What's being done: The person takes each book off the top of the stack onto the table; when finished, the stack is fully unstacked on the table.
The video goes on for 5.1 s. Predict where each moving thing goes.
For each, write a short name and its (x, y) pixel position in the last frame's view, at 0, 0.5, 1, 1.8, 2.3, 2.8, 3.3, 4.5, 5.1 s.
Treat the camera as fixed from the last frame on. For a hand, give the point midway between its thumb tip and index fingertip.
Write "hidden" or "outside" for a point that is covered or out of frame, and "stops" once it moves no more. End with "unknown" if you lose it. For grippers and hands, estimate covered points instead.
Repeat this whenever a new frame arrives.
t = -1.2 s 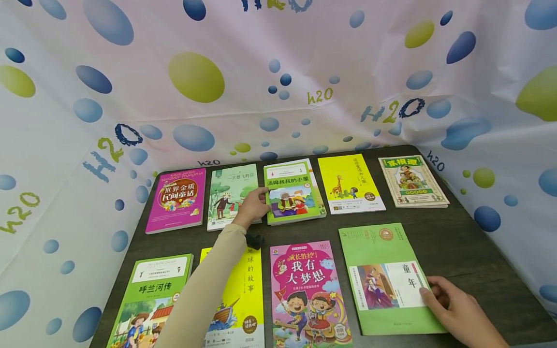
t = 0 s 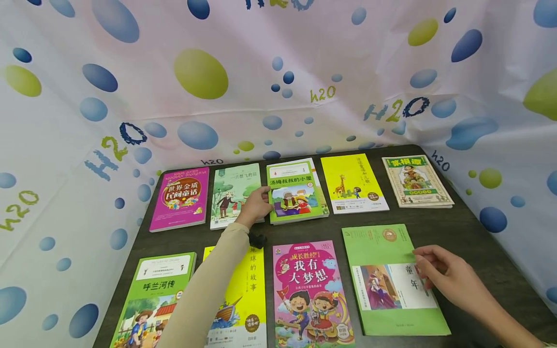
right hand: (414, 256) (400, 241) (383, 226) (350, 204) (338, 196) (324, 191) (316, 196) (321, 197) (324, 188)

